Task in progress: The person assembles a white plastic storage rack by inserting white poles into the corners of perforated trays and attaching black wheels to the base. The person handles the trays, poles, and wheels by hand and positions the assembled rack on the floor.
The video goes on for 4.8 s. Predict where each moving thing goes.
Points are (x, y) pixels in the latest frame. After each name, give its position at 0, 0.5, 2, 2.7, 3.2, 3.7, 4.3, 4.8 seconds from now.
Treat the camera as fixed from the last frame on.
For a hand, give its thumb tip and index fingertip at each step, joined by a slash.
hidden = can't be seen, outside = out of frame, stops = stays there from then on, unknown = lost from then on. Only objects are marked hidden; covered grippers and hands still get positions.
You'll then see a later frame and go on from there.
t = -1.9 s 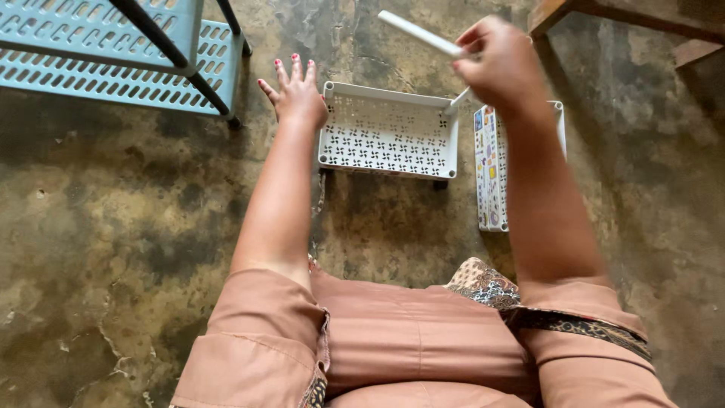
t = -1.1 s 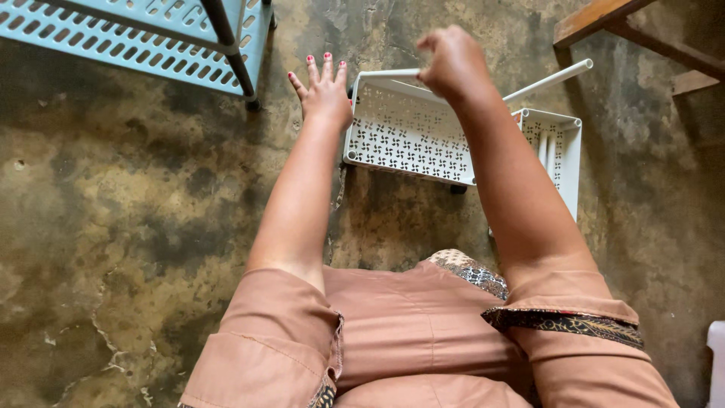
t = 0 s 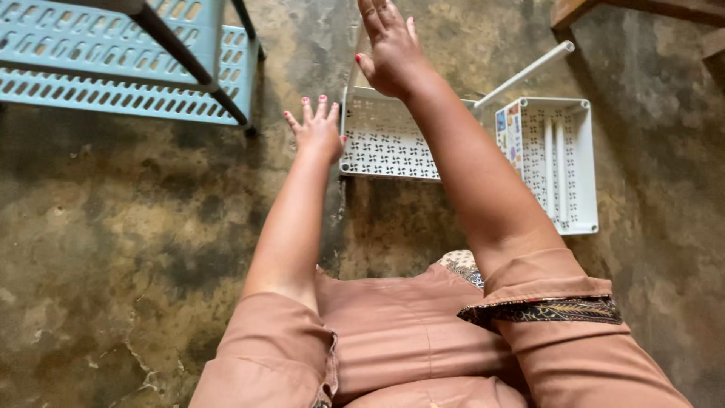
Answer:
white plastic pole: (355, 62) (341, 76) stops
white plastic pole: (549, 168) (550, 156) (532, 160) (520, 153) (512, 154) (505, 162) stops
white plastic pole: (561, 170) (561, 170) (561, 170) (561, 170) (561, 170) (553, 156) (540, 96) (352, 135)
left hand: (343, 140)/(333, 103) (372, 140)/(362, 105) (452, 134)/(447, 94) (488, 172)/(479, 159) (492, 169)/(484, 160) (461, 153)/(454, 130) (480, 117)/(490, 74) (351, 162)/(342, 151)
right hand: (360, 55)/outside (541, 163)/(562, 154) (536, 135)/(536, 134) (511, 155)/(510, 150) (512, 152)/(512, 140) (542, 207)/(554, 192) (620, 58)/(606, 64) (352, 125)/(359, 111)

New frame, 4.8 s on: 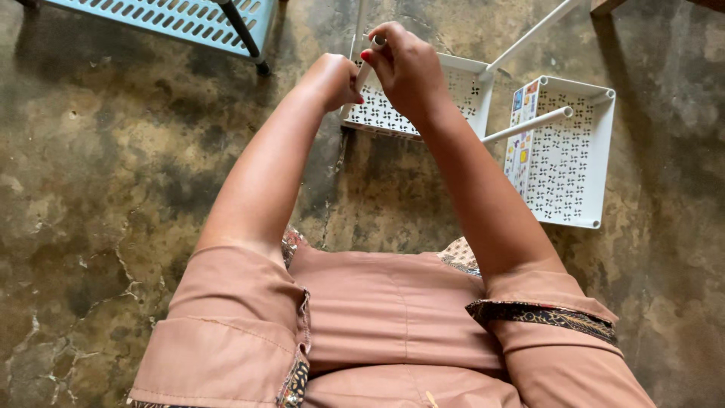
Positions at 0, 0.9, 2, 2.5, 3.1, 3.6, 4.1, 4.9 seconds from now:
white perforated tray: (560, 153) (560, 153) (528, 157) (550, 165) (649, 138) outside outside (448, 2)
white plastic pole: (366, 68) (344, 73) (334, 85) stops
left hand: (361, 106)/(353, 93) (343, 119)/(332, 105) (560, 142)/(547, 124) (556, 124)/(553, 90) (586, 58)/(582, 54) outside outside outside
right hand: (367, 51)/(376, 36) (339, 76)/(342, 41) (551, 214)/(569, 225) (585, 226)/(586, 231) outside (686, 49)/(697, 11) (575, 40)/(581, 5) (572, 42)/(575, 9)

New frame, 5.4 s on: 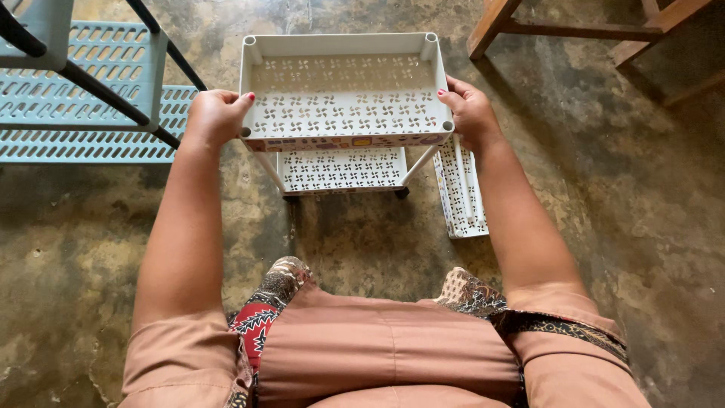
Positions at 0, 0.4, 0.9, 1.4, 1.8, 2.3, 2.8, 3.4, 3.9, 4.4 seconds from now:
white perforated tray: (344, 92) (346, 91) (344, 89) (342, 86) (342, 87) (337, 112) stops
white plastic pole: (487, 184) (487, 184) (487, 184) (487, 184) (487, 184) (487, 184) (487, 184) (495, 177) (609, 63) outside
left hand: (252, 96)/(248, 103) (249, 88)/(257, 108) (241, 86)/(249, 106) (243, 89)/(246, 108) (278, 71)/(246, 40) (407, 80)/(395, 47) (478, 205)/(463, 201) (474, 210)/(463, 197) (548, 105)/(554, 77) (475, 19)/(471, 9)
right hand: (440, 92)/(432, 77) (444, 90)/(435, 81) (442, 88)/(432, 110) (434, 94)/(445, 87) (421, 88)/(439, 55) (491, 118)/(493, 108) (487, 219)/(491, 210) (482, 214)/(495, 207) (602, 56)/(611, 50) outside

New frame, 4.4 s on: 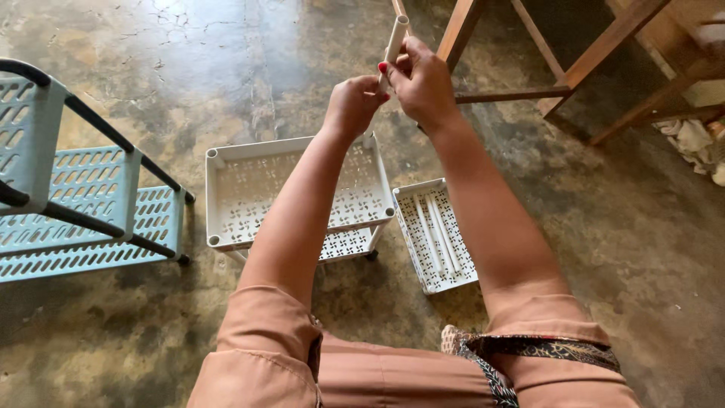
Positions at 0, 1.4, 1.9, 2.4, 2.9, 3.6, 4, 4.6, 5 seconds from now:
white plastic pole: (392, 51) (370, 86) stops
white plastic pole: (428, 236) (431, 227) (442, 152) (223, 89) (183, 84) (167, 85) (180, 113) stops
white plastic pole: (446, 233) (446, 233) (446, 233) (446, 233) (446, 233) (446, 233) (446, 233) (446, 233) (444, 219)
left hand: (388, 96)/(383, 89) (355, 120)/(346, 109) (355, 147)/(349, 125) (247, 128)/(241, 118) (226, 129)/(221, 119) (211, 135)/(200, 138) (368, 127)/(349, 117) (441, 190)/(424, 194) (431, 188)/(416, 191)
right hand: (384, 64)/(391, 56) (437, 270)/(433, 264) (471, 128)/(472, 124) (212, 49)/(222, 35) (174, 57)/(187, 53) (258, 112)/(261, 102) (399, 129)/(403, 122) (437, 252)/(440, 245) (444, 255)/(449, 244)

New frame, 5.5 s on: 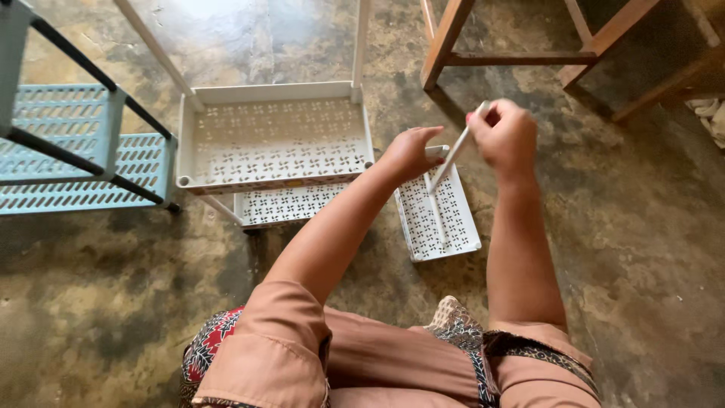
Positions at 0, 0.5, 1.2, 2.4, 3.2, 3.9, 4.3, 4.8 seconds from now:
white plastic pole: (457, 147) (249, 88) (144, 111) (123, 144) stops
white plastic pole: (436, 212) hidden hidden hidden (442, 203) (466, 146) (414, 92) (382, 92)
left hand: (441, 161)/(441, 130) (266, 105)/(262, 100) (168, 142)/(164, 132) (305, 169)/(290, 148) (438, 207)/(426, 201) (451, 178)/(453, 148) (415, 110)/(404, 116) (380, 115)/(370, 110)
right hand: (474, 115)/(481, 118) (236, 48)/(255, 48) (119, 99)/(133, 93) (353, 99)/(355, 91) (433, 247)/(435, 240) (482, 135)/(487, 129) (419, 109)/(432, 82) (370, 154)/(370, 145)

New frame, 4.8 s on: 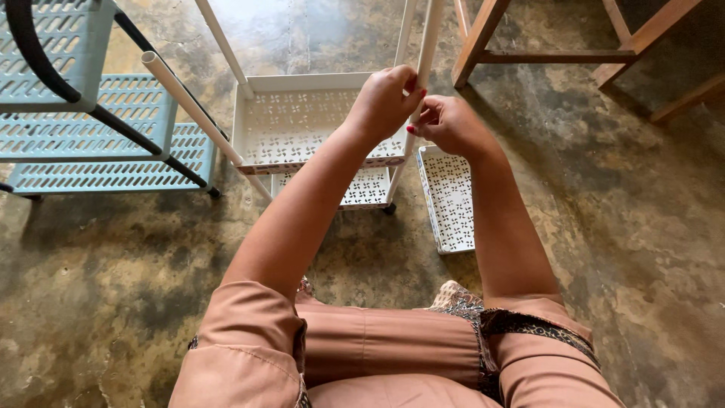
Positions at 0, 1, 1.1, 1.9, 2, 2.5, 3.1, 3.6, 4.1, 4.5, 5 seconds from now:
white perforated tray: (447, 201) (447, 201) (447, 201) (461, 208) (461, 209) (532, 146) outside (233, 10) (247, 42) (265, 57) (273, 60)
white plastic pole: (424, 70) (414, 89) (415, 87) (397, 105) (397, 105) (397, 105) hidden hidden hidden hidden hidden
left hand: (423, 89)/(413, 85) (423, 123)/(407, 113) (420, 126)/(406, 126) (471, 189)/(439, 186) (475, 193)/(443, 191) (512, 116)/(483, 88) outside (46, 57)/(60, 46) (91, 71)/(104, 60) (125, 84)/(133, 71) (138, 80)/(148, 70)
right hand: (410, 128)/(410, 121) (447, 142)/(448, 132) (432, 150)/(430, 137) (476, 247)/(467, 253) (479, 243)/(471, 246) (574, 225)/(563, 217) (669, 13)/(673, 20) outside (365, 29)/(367, 13) (372, 38)/(373, 25) (374, 34)/(375, 24)

